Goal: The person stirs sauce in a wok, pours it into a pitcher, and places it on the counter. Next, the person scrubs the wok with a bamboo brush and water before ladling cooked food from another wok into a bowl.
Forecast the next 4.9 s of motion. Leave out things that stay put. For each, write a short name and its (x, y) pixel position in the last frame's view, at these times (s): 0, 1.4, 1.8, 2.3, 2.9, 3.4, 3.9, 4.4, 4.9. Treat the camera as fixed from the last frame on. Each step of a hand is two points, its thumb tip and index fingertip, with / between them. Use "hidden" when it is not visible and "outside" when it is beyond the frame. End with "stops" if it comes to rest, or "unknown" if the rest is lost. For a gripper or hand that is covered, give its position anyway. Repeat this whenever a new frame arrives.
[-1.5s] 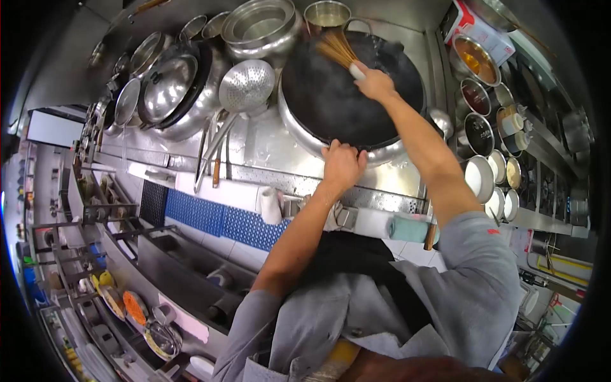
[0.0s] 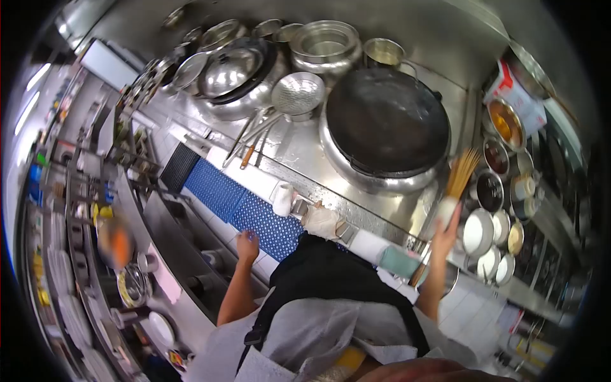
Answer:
bamboo wok brush: (457, 183) hidden hidden (365, 192) stops
long steel ladle: (429, 229) (357, 14) (333, 16) (288, 71) (282, 99) (283, 96) (278, 98) (266, 108) (230, 88)
domed steel wok lid: (230, 70) (230, 70) (230, 70) (230, 70) (217, 61) (204, 39) (217, 52) (201, 52) (149, 136)
left hand: (255, 240)/(252, 237) (222, 256)/(223, 259) (205, 248)/(204, 251) (194, 86)/(194, 84) (204, 44)/(203, 45) (176, 33)/(178, 38) (194, 43)/(193, 47) (183, 58)/(187, 56) (140, 133)/(146, 133)
right hand: (443, 216)/(461, 203) (344, 44)/(349, 39) (328, 51)/(337, 35) (255, 117)/(270, 104) (237, 138)/(255, 130) (241, 127)/(259, 122) (237, 129)/(254, 125) (228, 134)/(237, 130) (217, 126)/(219, 123)

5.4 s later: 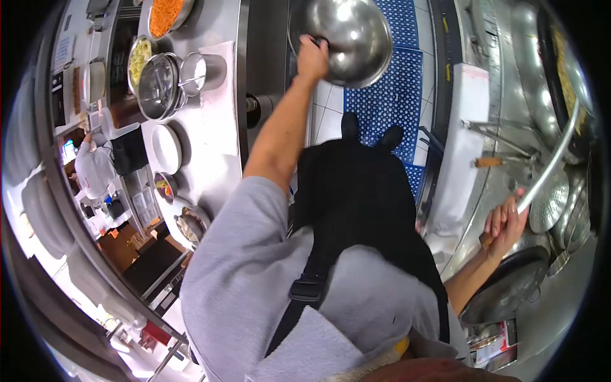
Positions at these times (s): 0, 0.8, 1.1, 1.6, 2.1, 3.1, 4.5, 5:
domed steel wok lid: (342, 40) (296, 115) (296, 114) hidden hidden hidden hidden hidden
square white bowl: hidden hidden hidden (80, 282) (78, 261) (223, 6) hidden hidden
left hand: (324, 42)/(309, 39) (292, 122)/(288, 123) (294, 124)/(289, 127) (205, 173)/(187, 160) (88, 279)/(93, 283) (173, 4)/(179, 7) unknown
right hand: (514, 203)/(518, 188) (530, 212)/(531, 199) (533, 222)/(529, 214) (557, 147)/(556, 129) (567, 104)/(561, 86) (571, 193)/(580, 189) unknown

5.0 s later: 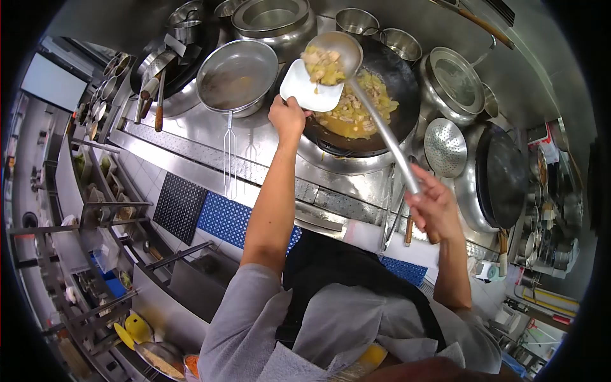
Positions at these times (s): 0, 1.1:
long steel ladle: (378, 122) (406, 108)
square white bowl: (311, 88) (295, 93)
left hand: (289, 98)/(293, 95) (276, 108)/(280, 104)
right hand: (414, 196)/(410, 166) (418, 163)/(423, 142)

